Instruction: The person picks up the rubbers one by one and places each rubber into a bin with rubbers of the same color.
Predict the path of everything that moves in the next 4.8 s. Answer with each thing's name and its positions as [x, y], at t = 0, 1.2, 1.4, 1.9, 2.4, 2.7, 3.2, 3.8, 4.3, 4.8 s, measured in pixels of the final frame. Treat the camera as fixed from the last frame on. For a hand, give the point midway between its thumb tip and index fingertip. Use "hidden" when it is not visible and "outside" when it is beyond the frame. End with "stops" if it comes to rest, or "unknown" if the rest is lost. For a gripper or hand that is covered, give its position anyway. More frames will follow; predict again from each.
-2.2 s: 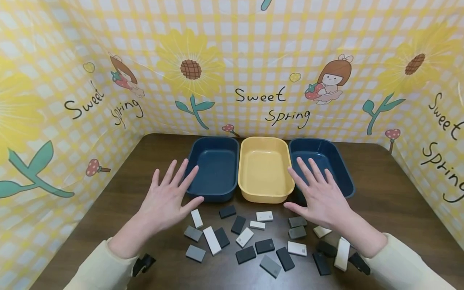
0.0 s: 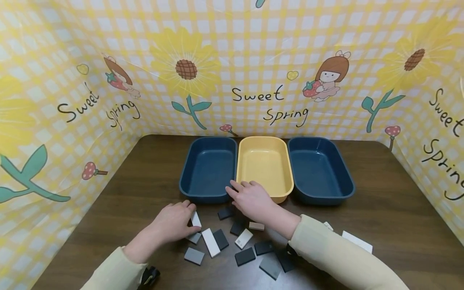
small white rubber: [195, 219] [169, 206] [166, 195] [187, 163] [208, 155] [208, 156] hidden hidden [203, 159] [203, 159]
left hand: [191, 219] [164, 205] [161, 195] [181, 164] [200, 156] [199, 156] [196, 159] [198, 159] [194, 152] [167, 167]

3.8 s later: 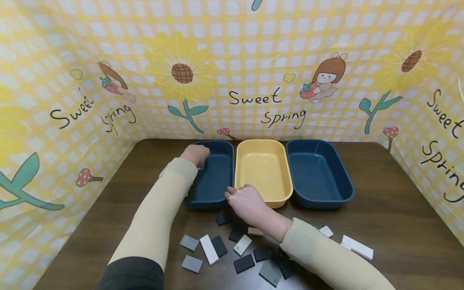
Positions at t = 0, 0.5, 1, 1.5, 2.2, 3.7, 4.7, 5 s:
gray rubber: [189, 242] [189, 242] [189, 242] [189, 242] [189, 242] [189, 238] [189, 209] [199, 195]
left hand: [196, 163] [191, 156] [164, 173] [161, 214] [179, 234] [183, 239] [183, 209] [194, 195]
right hand: [222, 195] [222, 195] [221, 195] [222, 196] [223, 195] [222, 196] [259, 191] [272, 200]

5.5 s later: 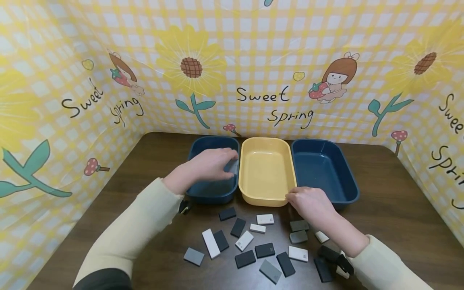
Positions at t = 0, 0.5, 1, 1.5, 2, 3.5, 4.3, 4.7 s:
gray rubber: [233, 167] [256, 153] [254, 158] stops
left hand: [229, 167] [248, 155] [244, 159] [244, 160] [243, 160] [222, 201] [225, 217] [225, 217]

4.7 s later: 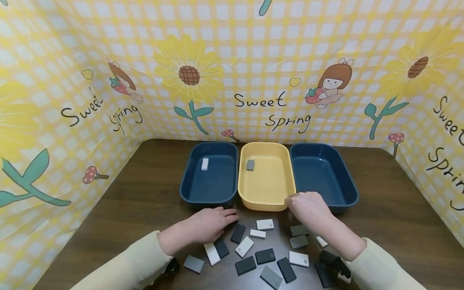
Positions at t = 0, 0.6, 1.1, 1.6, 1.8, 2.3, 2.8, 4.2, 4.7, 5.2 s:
black rubber: [230, 224] [230, 225] [230, 224] [229, 221] [234, 217] [241, 202] [254, 194] [305, 167] hidden hidden
left hand: [225, 223] [223, 222] [223, 222] [225, 219] [230, 216] [239, 203] [249, 194] [297, 168] stops
right hand: [286, 206] [286, 206] [285, 206] [279, 196] [295, 181] [337, 171] [339, 180] stops

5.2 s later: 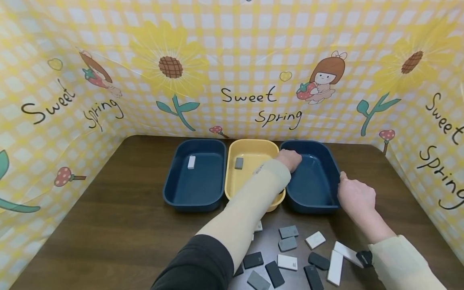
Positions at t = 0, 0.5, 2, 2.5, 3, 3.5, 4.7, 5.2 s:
left hand: [286, 165] [286, 165] [261, 164] [210, 173] [195, 222] [206, 252] [207, 253] [208, 246]

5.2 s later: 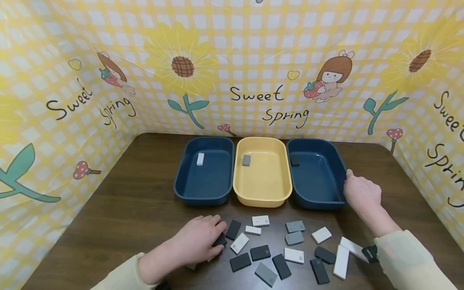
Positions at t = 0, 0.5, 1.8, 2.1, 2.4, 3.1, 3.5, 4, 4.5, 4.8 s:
black rubber: [220, 240] [231, 224] [298, 167] [310, 170] [317, 177] hidden hidden hidden hidden hidden
left hand: [216, 238] [228, 223] [291, 170] [303, 170] [309, 176] [305, 178] [306, 177] [302, 184] unknown

